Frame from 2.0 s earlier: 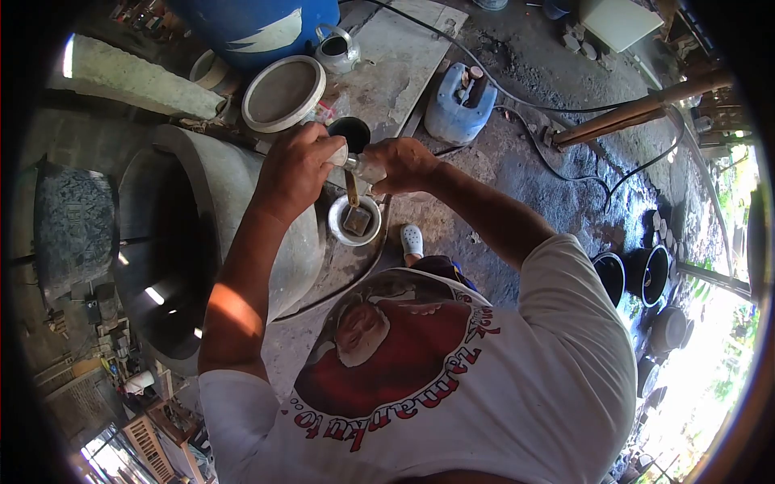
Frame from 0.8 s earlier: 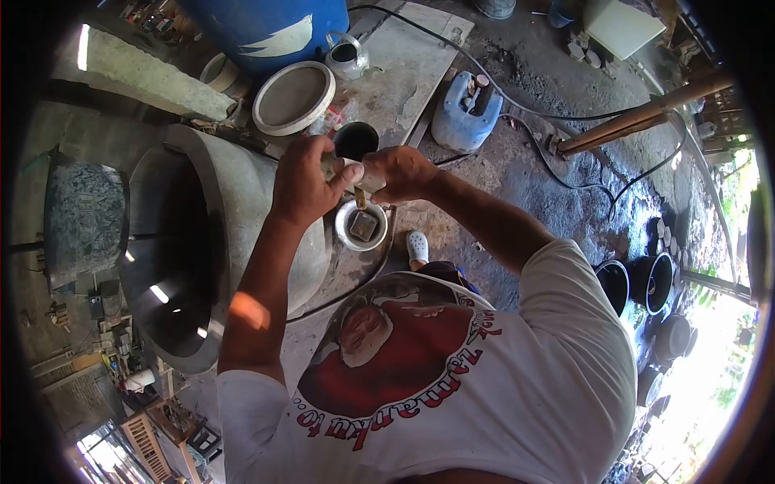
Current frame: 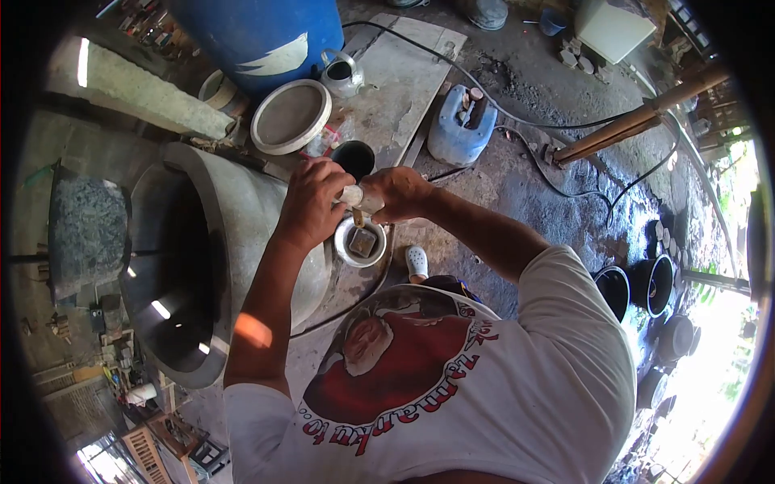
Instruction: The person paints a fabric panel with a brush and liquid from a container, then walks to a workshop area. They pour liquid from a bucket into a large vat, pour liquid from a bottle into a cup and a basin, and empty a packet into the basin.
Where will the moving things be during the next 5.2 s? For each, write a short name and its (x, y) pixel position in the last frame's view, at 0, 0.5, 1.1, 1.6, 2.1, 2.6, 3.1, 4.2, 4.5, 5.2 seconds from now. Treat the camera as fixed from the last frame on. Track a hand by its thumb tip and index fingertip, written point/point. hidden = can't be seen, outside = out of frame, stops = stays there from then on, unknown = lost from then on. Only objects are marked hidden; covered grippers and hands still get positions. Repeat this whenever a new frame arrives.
translucent plastic bottle: (373, 200) (413, 214) (542, 334) (591, 368) (625, 364) (628, 359) stops
small white bottle cap: (350, 195) (392, 207) (491, 255) (510, 243) (586, 258) (594, 259) (586, 258) stops
left hand: (343, 201)/(352, 178) (398, 211)/(388, 195) (489, 264)/(489, 240) (512, 252)/(513, 235) (588, 264)/(585, 252) (596, 265)/(593, 254) (588, 262)/(584, 253) stops
right hand: (378, 215)/(368, 189) (423, 228)/(420, 202) (534, 332)/(555, 317) (593, 360)/(603, 357) (630, 356)/(634, 355) (633, 350)/(635, 349) stops

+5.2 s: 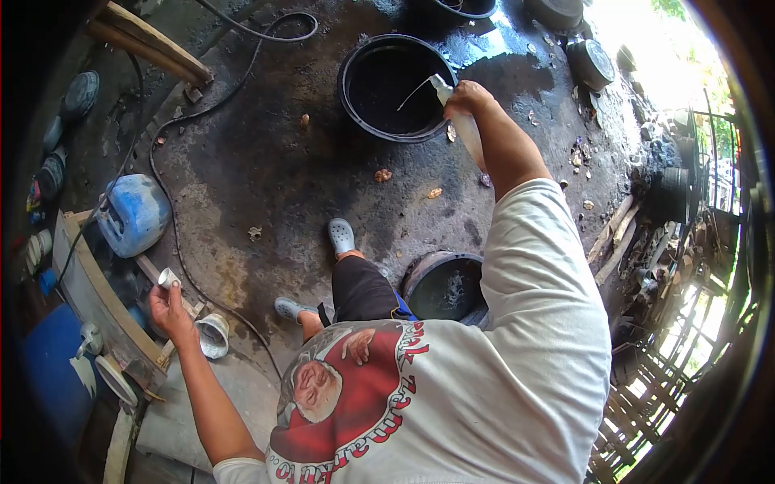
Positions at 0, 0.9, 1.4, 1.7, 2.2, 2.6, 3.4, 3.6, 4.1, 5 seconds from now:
translucent plastic bottle: (464, 125) (452, 120) (277, 254) (241, 335) (232, 378) (229, 385) (213, 443) (210, 449) (189, 444) (174, 381)
small white bottle cap: (168, 278) (178, 292) (176, 388) (204, 426) (213, 475) (219, 481) outside outside (181, 462) (166, 391)
left hand: (172, 280)/(165, 276) (185, 292)/(169, 276) (179, 339)/(164, 325) (199, 379)/(178, 365) (209, 432)/(189, 426) (208, 442)/(193, 440) (209, 472)/(206, 472) (207, 478)/(204, 478) (207, 482)/(208, 483) (196, 458)/(195, 467)
right hand: (447, 110)/(458, 101) (440, 104)/(455, 89) (277, 271)/(253, 232) (238, 346)/(212, 330) (231, 391)/(205, 379) (231, 397)/(205, 389) (222, 445)/(203, 445) (219, 450)/(201, 451) (194, 447)/(180, 445) (174, 385)/(167, 378)

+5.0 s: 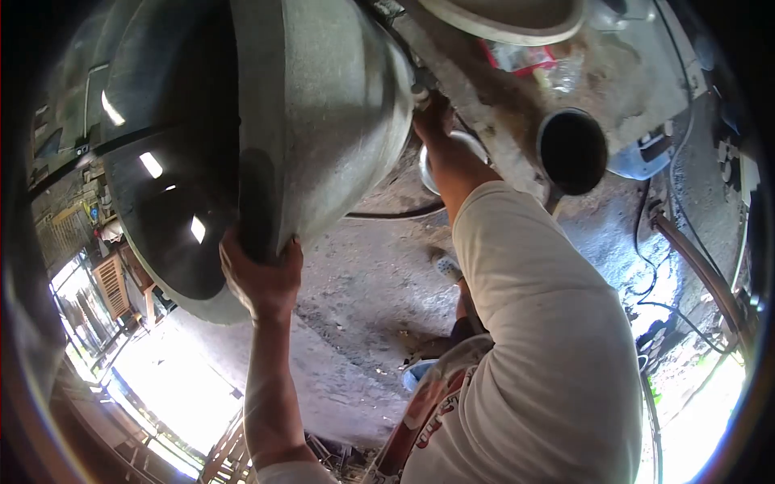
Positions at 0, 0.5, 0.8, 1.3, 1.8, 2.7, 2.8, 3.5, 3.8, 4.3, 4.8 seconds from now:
translucent plastic bottle: (424, 106) (421, 84) (418, 75) (422, 90) stops
small white bottle cap: (419, 93) (414, 74) (409, 64) stops
clear plastic packet: (558, 75) (558, 75) (558, 75) (558, 75) (558, 75) (582, 94) (581, 96) (634, 234) (582, 338) (555, 409) (589, 408)
left hand: (290, 234)/(239, 219) (274, 274)/(228, 255) (276, 300)/(229, 288) (279, 255)/(227, 236) (288, 237)/(236, 225) (286, 238)/(233, 226) (288, 238)/(233, 227) (284, 248)/(228, 239) (508, 365)/(520, 353) (564, 425)/(559, 421) (596, 419)/(597, 414)
right hand: (416, 103)/(429, 87) (419, 82)/(425, 74) (415, 80)/(422, 70) (408, 114)/(427, 108) (437, 265)/(426, 269) (608, 105)/(601, 89) (608, 112)/(600, 94) (652, 238)/(651, 229) (596, 359)/(601, 345) (589, 412)/(577, 393) (599, 422)/(599, 412)

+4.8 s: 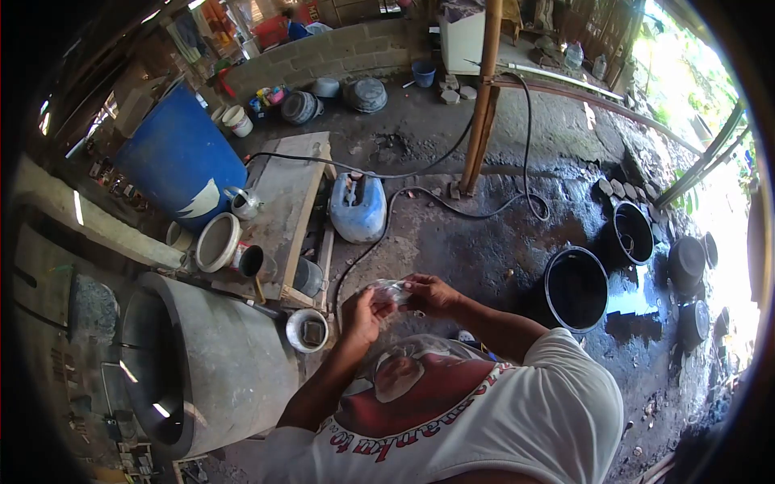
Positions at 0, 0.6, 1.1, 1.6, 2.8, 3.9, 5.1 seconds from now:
clear plastic packet: (387, 294) (500, 278) (558, 277) (617, 298) (606, 278) (524, 303) hidden
black dipper with long handle: (253, 263) (253, 263) (253, 263) (253, 263) (253, 263) (253, 263) (250, 336)
left hand: (368, 285)/(378, 284) (488, 267)/(491, 271) (485, 266)/(486, 271) (389, 303)/(390, 307) (412, 387)/(407, 395) (260, 279)/(251, 285) (277, 360)/(276, 360)
right hand: (408, 281)/(401, 282) (525, 275)/(521, 271) (575, 283)/(574, 281) (629, 301)/(629, 302) (614, 286)/(617, 289) (521, 304)/(520, 303) (425, 231)/(426, 232)

